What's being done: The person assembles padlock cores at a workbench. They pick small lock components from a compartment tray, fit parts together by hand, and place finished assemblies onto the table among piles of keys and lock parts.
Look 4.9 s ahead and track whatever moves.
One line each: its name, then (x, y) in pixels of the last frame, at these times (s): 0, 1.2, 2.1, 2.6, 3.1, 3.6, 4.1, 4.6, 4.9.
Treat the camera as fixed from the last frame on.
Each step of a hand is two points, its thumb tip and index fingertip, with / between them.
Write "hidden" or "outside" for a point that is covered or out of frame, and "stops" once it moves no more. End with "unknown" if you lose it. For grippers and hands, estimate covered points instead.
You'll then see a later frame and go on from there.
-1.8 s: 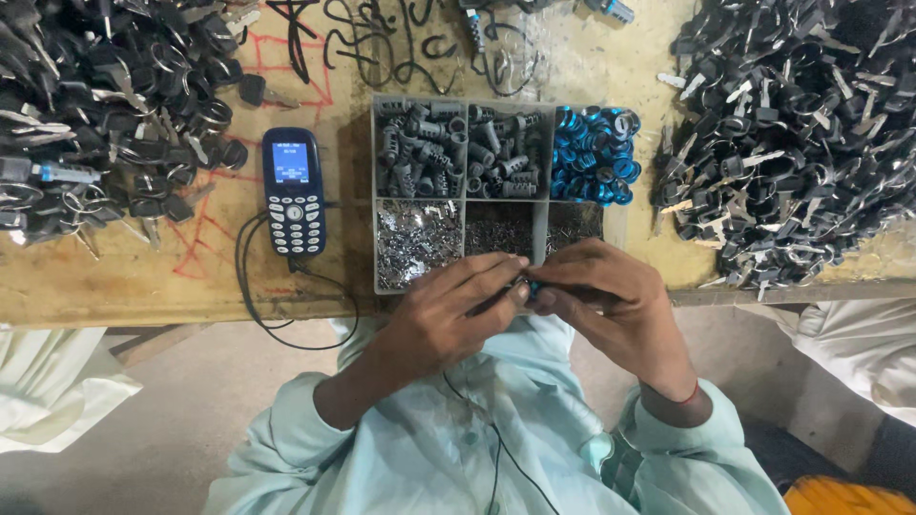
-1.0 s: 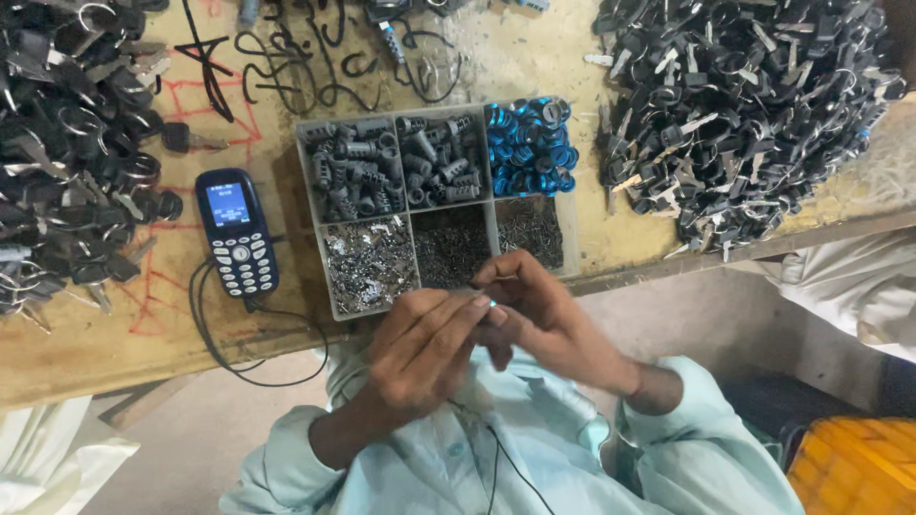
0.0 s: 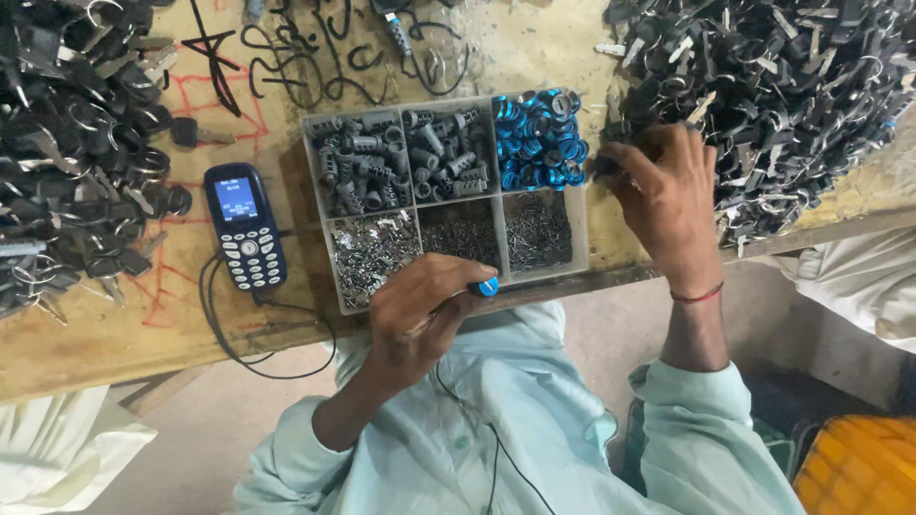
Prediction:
grey lock core with blue cap: (484, 286) (493, 301) (487, 287) (488, 271) (483, 269) (506, 321) (542, 266) (576, 214) (576, 214)
black-headed keys on a ring: (613, 167) (510, 302) (508, 292) (530, 275) (527, 272) (549, 318) (599, 234) stops
left hand: (478, 292)/(484, 269) (494, 315)/(497, 288) (498, 307)/(485, 237) (493, 287)/(477, 221) (478, 280)/(473, 251) (503, 334)/(497, 304) (428, 282)/(430, 257) (397, 286)/(385, 280) (404, 294)/(390, 283)
right hand: (606, 183)/(607, 153) (526, 319)/(494, 251) (531, 305)/(503, 256) (522, 299)/(512, 227) (522, 304)/(530, 214) (534, 335)/(532, 269) (632, 221)/(638, 183) (468, 271)/(478, 259) (478, 263)/(483, 252)

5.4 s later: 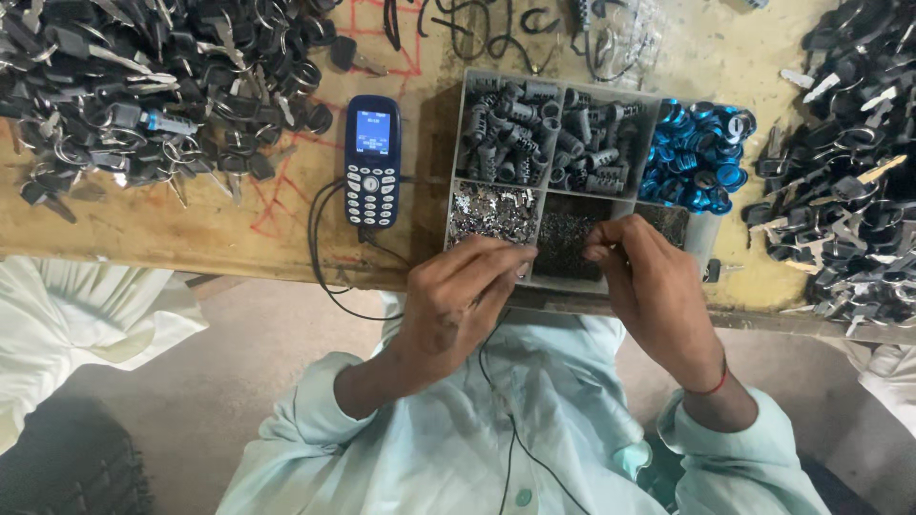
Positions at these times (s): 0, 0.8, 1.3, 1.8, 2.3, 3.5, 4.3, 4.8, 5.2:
small metal shutter piece with spring: (527, 259) (550, 268) (544, 268) (586, 274) (590, 285) (565, 285) (580, 299) (580, 311) (567, 301)
left hand: (515, 268)/(523, 249) (535, 273)/(548, 258) (532, 265)/(540, 254) (564, 281)/(571, 263) (569, 296)/(582, 277) (560, 288)/(561, 275) (568, 303)/(574, 289) (566, 317)/(571, 311) (555, 306)/(563, 300)
right hand: (594, 251)/(596, 238) (564, 268)/(563, 248) (575, 256)/(583, 246) (596, 276)/(577, 278) (591, 288)/(578, 289) (645, 274)/(656, 266) (593, 304)/(605, 295) (579, 310)/(587, 302) (584, 309)/(582, 300)

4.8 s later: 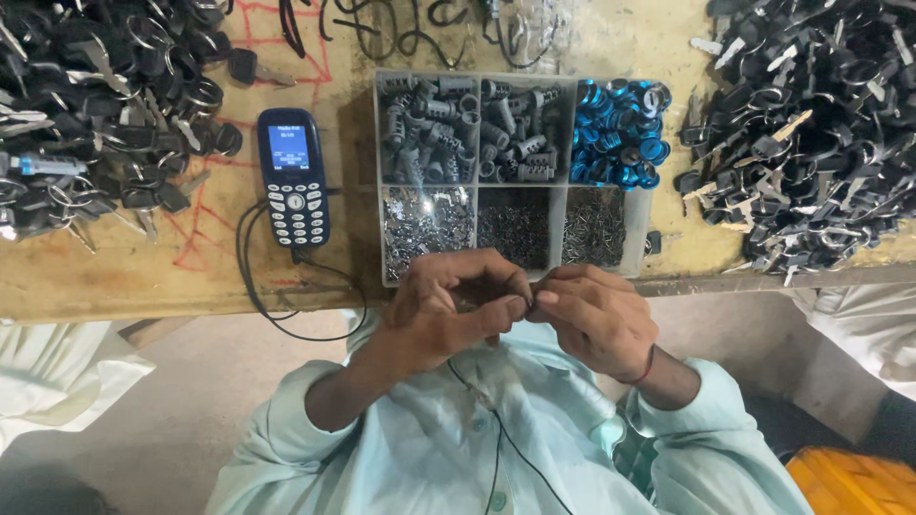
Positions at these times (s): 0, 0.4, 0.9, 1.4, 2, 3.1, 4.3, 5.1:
grey slotted lock core: hidden hidden hidden hidden hidden hidden (529, 162) (537, 288)
small metal shutter piece with spring: (531, 299) (517, 292) (520, 303) (524, 307) (515, 301) (527, 304) (504, 274) (515, 284)
left hand: (517, 308)/(523, 300) (505, 298)/(514, 291) (510, 312)/(518, 303) (508, 311)/(518, 300) (504, 317)/(514, 294) (514, 323)/(520, 297) (496, 280)/(505, 272) (512, 294)/(510, 283)
right hand: (532, 298)/(536, 290) (535, 296)/(530, 289) (529, 303)/(533, 299) (536, 301)/(540, 283) (531, 304)/(533, 294) (537, 301)/(539, 292) (535, 178)/(535, 150) (553, 276)/(532, 254)

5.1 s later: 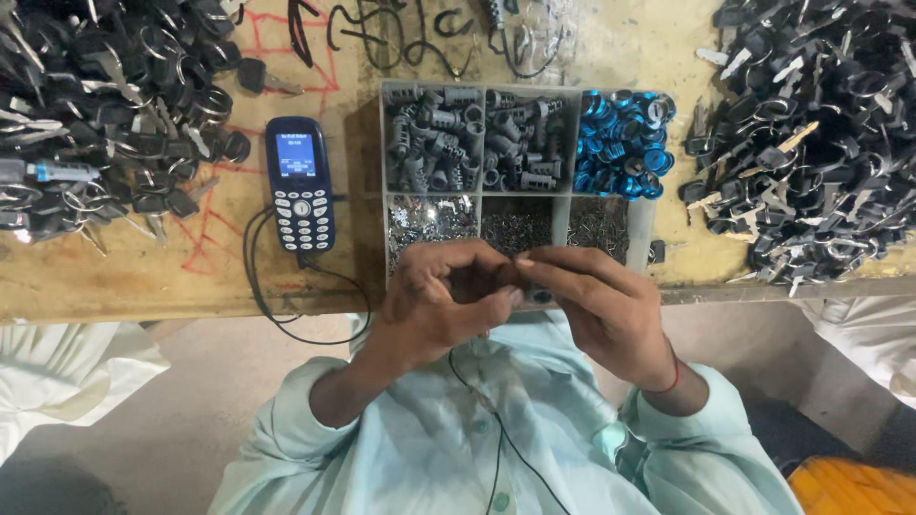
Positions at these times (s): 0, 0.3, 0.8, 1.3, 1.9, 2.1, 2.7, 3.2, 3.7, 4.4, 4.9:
grey lock core with blue cap: (641, 223) (641, 223) (641, 223) (641, 223) (641, 223) (641, 223) (641, 223) (570, 249) (554, 236) (548, 328) hidden
black-headed keys on a ring: (657, 252) (657, 252) (657, 252) (657, 252) (657, 252) (657, 252) (663, 257) (587, 291) (551, 294) (584, 377) hidden
grey slotted lock core: (540, 295) (538, 290) (535, 272) (533, 286) (545, 286) (547, 289) (553, 295) (544, 302) (515, 304) (609, 419) hidden
shiny blue lock cap: hidden hidden hidden (638, 170) (556, 289) (557, 291) (559, 298) (553, 303) (574, 340) (610, 403) hidden
left hand: (514, 300)/(513, 289) (517, 307)/(510, 300) (525, 286)/(526, 265) (526, 294)/(530, 273) (537, 309)/(535, 303) (531, 318)/(541, 291) (545, 298)/(561, 275) (532, 305)/(552, 278) (533, 319)/(537, 286) (526, 348)/(514, 346) (443, 256)/(439, 247)
right hand: (556, 283)/(535, 261) (564, 281)/(537, 267) (550, 292)/(541, 251) (638, 178)/(663, 157) (573, 297)/(572, 285) (559, 310)/(557, 268) (668, 271)/(675, 240) (567, 301)/(628, 286) (527, 334)/(562, 298) (593, 432)/(573, 361) (520, 262)/(525, 246)

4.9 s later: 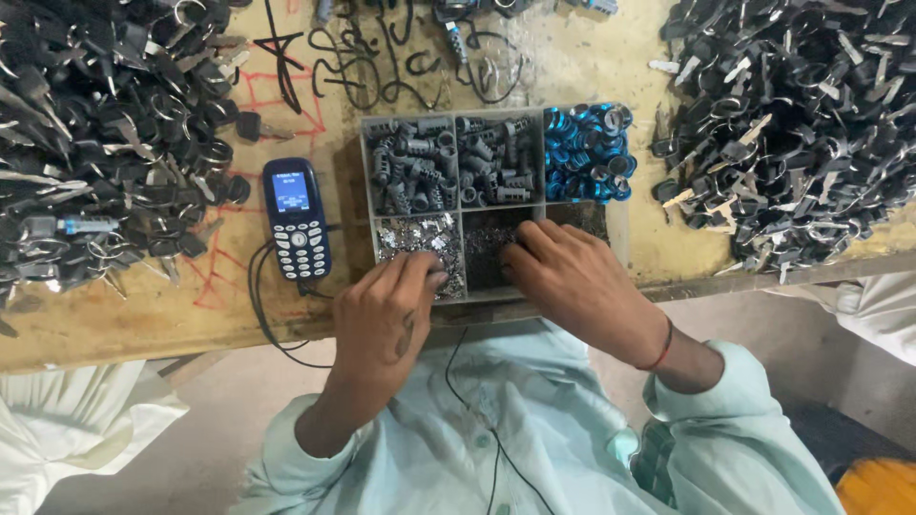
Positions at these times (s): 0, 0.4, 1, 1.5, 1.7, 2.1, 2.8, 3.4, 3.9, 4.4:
small metal shutter piece with spring: hidden (439, 283) (494, 277) (518, 272) (508, 267) (515, 275) (516, 277) stops
left hand: (435, 276)/(431, 268) (438, 290)/(430, 278) (486, 282)/(487, 268) (507, 281)/(513, 261) (501, 278)/(505, 256) (508, 283)/(511, 261) (508, 288)/(509, 264) (499, 283)/(504, 268) (501, 285)/(503, 269) (506, 289)/(507, 270)
right hand: (510, 276)/(513, 260) (514, 276)/(514, 263) (522, 267)/(521, 249) (534, 272)/(526, 274) (538, 266)/(536, 271) (534, 273)/(530, 277) (535, 277)/(526, 278) (535, 274)/(529, 266) (527, 291)/(519, 285) (531, 291)/(534, 276)

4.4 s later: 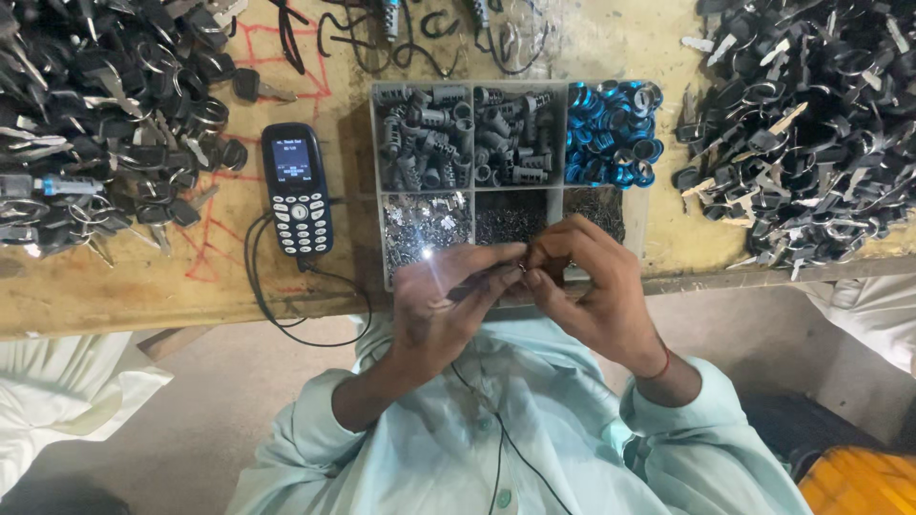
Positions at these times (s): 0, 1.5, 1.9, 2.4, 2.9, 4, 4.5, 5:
grey slotted lock core: hidden hidden hidden hidden hidden (527, 266) (509, 257) (525, 264)
small metal shutter piece with spring: (522, 266) (539, 296) (519, 287) (520, 281) (509, 266) (515, 270) hidden hidden
left hand: (514, 273)/(517, 253) (525, 299)/(531, 288) (512, 298)/(512, 286) (510, 287)/(514, 279) (499, 263)/(507, 258) (509, 275)/(506, 269) (514, 271)/(503, 262) (518, 271)/(519, 255)
right hand: (538, 275)/(543, 260) (548, 313)/(559, 297) (532, 300)/(532, 292) (529, 304)/(528, 267) (534, 204)/(540, 191) (546, 259)/(532, 240) (555, 282)/(516, 252) (645, 135)/(656, 111)

